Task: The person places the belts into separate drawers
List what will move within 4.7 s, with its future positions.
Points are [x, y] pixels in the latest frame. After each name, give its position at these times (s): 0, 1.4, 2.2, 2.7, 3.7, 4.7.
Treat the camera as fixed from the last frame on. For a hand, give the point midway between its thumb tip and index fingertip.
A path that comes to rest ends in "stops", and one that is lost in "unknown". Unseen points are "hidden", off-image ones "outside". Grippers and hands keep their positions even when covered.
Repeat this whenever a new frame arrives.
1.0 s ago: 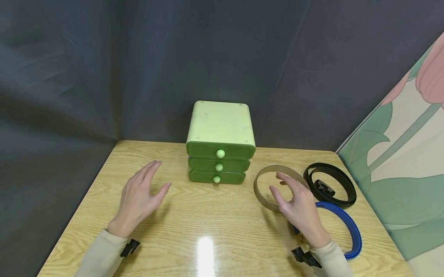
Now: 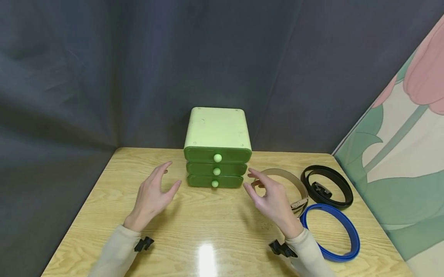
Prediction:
green top drawer with round knob: [218, 155] [218, 155] [218, 154] [218, 157] [218, 162] [218, 166]
left hand: [181, 171] [192, 164] [195, 162] [194, 163] [195, 164] [185, 157]
right hand: [251, 178] [226, 164] [221, 159] [220, 162] [221, 170] [221, 176]

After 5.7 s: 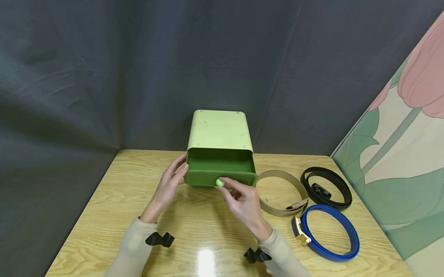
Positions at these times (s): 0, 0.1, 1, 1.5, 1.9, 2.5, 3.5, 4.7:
right hand: [224, 185] [224, 185] [245, 193] [259, 201] [271, 203] [289, 210] [307, 218] [307, 228]

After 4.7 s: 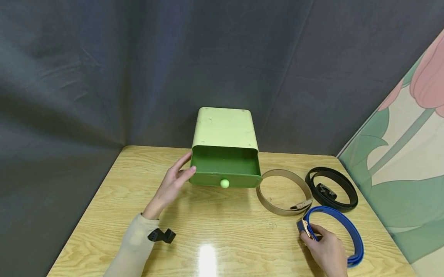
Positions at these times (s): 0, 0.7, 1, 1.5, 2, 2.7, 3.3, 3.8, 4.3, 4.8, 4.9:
coiled blue belt with gold buckle: [332, 234] [334, 228] [332, 222] [321, 211] [311, 202] [301, 192] [295, 186] [288, 179] [278, 173] [257, 173] [254, 173]
right hand: [311, 229] [317, 226] [318, 223] [311, 219] [307, 213] [305, 205] [307, 200] [305, 193] [291, 189] [272, 190] [268, 188]

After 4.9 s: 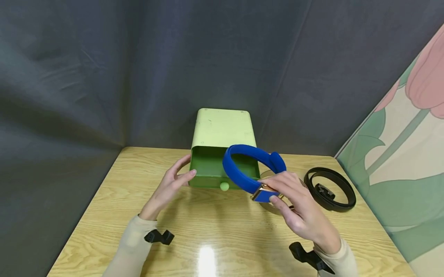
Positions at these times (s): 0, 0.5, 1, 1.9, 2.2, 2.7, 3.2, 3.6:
coiled blue belt with gold buckle: [254, 172] [240, 170] [229, 173] [227, 165] [225, 163] stops
right hand: [268, 188] [256, 185] [249, 184] [238, 171] [234, 169] [231, 168] [231, 169] [227, 171]

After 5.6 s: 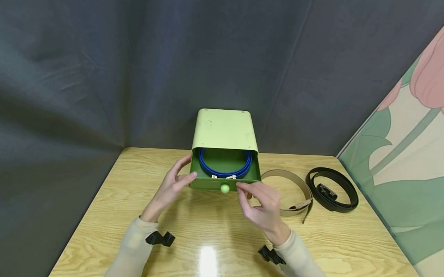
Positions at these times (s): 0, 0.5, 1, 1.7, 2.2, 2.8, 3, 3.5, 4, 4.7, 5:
green top drawer with round knob: [225, 181] [225, 181] [226, 181] [226, 179] [226, 175] [226, 171] [225, 170] [226, 167] [225, 165] [226, 161] [226, 159]
right hand: [244, 188] [233, 192] [230, 193] [231, 189] [231, 185] [231, 179] [230, 177] [230, 174] [230, 172] [229, 166] [229, 164]

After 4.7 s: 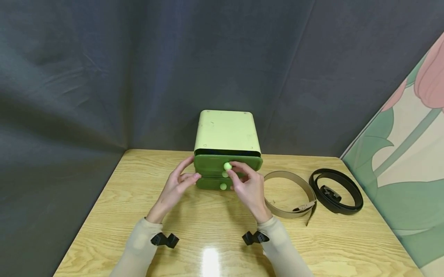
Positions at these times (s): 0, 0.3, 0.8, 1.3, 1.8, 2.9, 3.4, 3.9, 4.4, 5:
right hand: [232, 168] [231, 166] [233, 163] [232, 161] [232, 161] [230, 175] [229, 175] [228, 175] [229, 177] [229, 179]

